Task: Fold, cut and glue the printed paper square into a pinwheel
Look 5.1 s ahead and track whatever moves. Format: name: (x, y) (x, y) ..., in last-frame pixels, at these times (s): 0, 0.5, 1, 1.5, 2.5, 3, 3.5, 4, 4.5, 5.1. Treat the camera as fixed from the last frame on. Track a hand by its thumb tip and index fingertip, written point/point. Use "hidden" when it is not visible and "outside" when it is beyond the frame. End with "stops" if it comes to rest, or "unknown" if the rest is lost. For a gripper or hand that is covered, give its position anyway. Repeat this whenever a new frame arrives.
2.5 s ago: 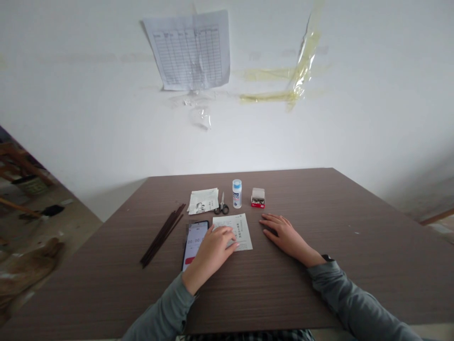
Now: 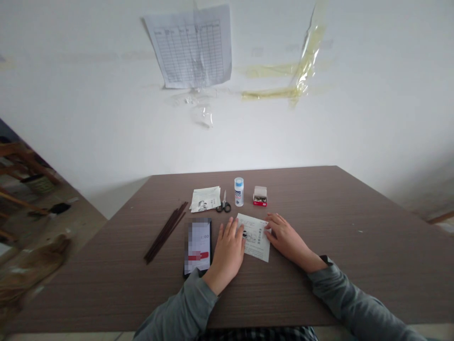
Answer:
printed paper square: (252, 236) (252, 235) (251, 235) (251, 235) (252, 233) (252, 232) (252, 227) stops
left hand: (238, 239)/(246, 226) (248, 246)/(249, 229) (245, 246)/(246, 228) (243, 245)/(237, 225) (242, 247)/(245, 232) (242, 240)/(245, 233) (244, 238)/(245, 235) (238, 235)/(244, 230) stops
right hand: (262, 230)/(256, 232) (255, 246)/(243, 231) (257, 245)/(246, 228) (264, 237)/(258, 220) (265, 246)/(257, 233) (262, 242)/(256, 232) (263, 233)/(258, 235) (265, 225)/(268, 236) (267, 227)/(259, 222) (266, 230)/(260, 229)

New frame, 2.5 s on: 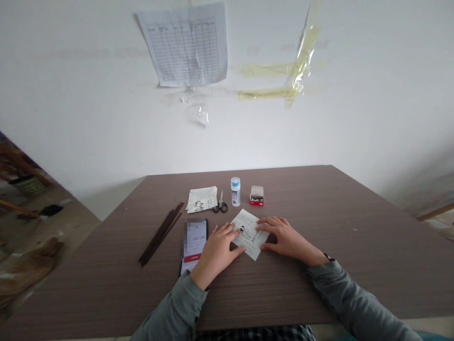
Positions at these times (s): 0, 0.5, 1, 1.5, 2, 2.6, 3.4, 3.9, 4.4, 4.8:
left hand: (238, 246)/(241, 231) (238, 240)/(241, 233) (239, 237)/(241, 235) (234, 235)/(239, 230) (233, 236)/(241, 231) (232, 234)/(242, 227) stops
right hand: (261, 245)/(253, 232) (258, 241)/(252, 232) (259, 233)/(253, 234) (260, 224)/(264, 235) (263, 227)/(255, 222) (262, 230)/(256, 228) stops

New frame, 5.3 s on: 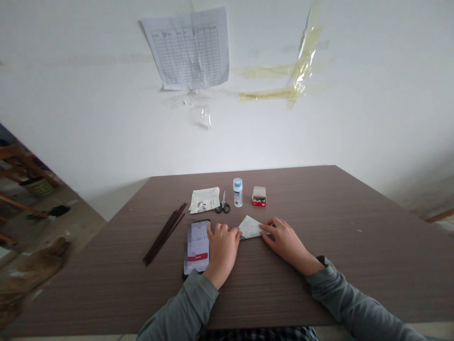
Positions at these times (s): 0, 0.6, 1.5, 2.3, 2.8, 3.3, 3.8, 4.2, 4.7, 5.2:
left hand: (236, 231)/(239, 235) (235, 231)/(239, 234) (237, 234)/(244, 233) (237, 238)/(249, 231) (244, 239)/(251, 233) stops
right hand: (262, 231)/(256, 230) (263, 231)/(257, 230) (262, 231)/(256, 230) (262, 232)/(257, 231) (259, 235)/(258, 230) (264, 233)/(262, 221) (268, 232)/(266, 220) (273, 231)/(272, 220) (280, 231)/(271, 215) (276, 233)/(263, 228)

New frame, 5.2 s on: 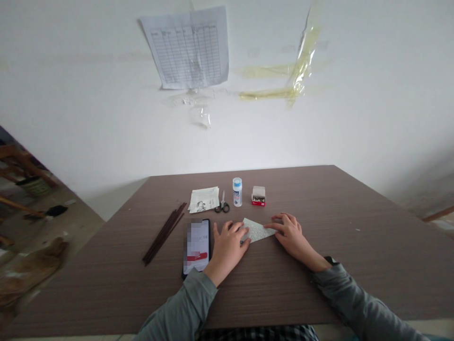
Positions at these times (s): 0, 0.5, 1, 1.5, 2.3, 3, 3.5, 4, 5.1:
left hand: (244, 239)/(250, 232) (248, 240)/(250, 233) (249, 240)/(251, 233) (247, 239)/(250, 232) (250, 241)/(253, 233) (238, 241)/(243, 234) (225, 243)/(235, 239) (219, 244)/(230, 233) (244, 242)/(250, 231)
right hand: (276, 232)/(263, 228) (259, 237)/(262, 227) (268, 233)/(267, 220) (282, 230)/(272, 216) (260, 239)/(253, 228) stops

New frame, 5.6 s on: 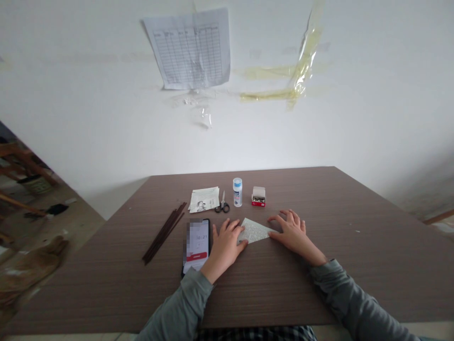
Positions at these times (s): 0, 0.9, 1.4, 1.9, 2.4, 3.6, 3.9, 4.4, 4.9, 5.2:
left hand: (242, 242)/(248, 231) (241, 241)/(248, 230) (247, 241)/(250, 232) (242, 241)/(247, 231) (232, 242)/(239, 234) (246, 242)/(249, 228) stops
right hand: (269, 233)/(267, 223) (277, 234)/(263, 227) (260, 237)/(253, 226) (260, 238)/(254, 226) (261, 237)/(254, 225) (259, 238)/(254, 227) (255, 240)/(253, 225) (268, 237)/(261, 220) (275, 236)/(266, 223) (276, 235)/(266, 225)

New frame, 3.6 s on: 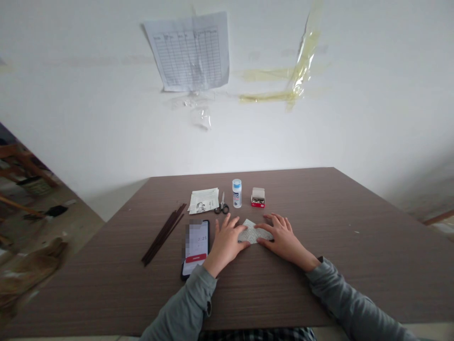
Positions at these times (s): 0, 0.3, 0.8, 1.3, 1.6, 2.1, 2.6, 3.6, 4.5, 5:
left hand: (245, 243)/(248, 229) (246, 244)/(248, 229) (246, 243)/(247, 229) (245, 243)/(247, 229) (245, 244)/(247, 230) (245, 242)/(247, 230) (245, 243)/(246, 229) (227, 246)/(231, 231) (242, 239)/(245, 231) (248, 242)/(248, 232)
right hand: (258, 239)/(253, 229) (254, 241)/(252, 226) (267, 238)/(261, 221) (275, 237)/(265, 224) (275, 236)/(265, 226) (256, 241)/(254, 231) (256, 241)/(254, 229) (275, 239)/(269, 232) (258, 239)/(254, 229) (253, 242)/(253, 230)

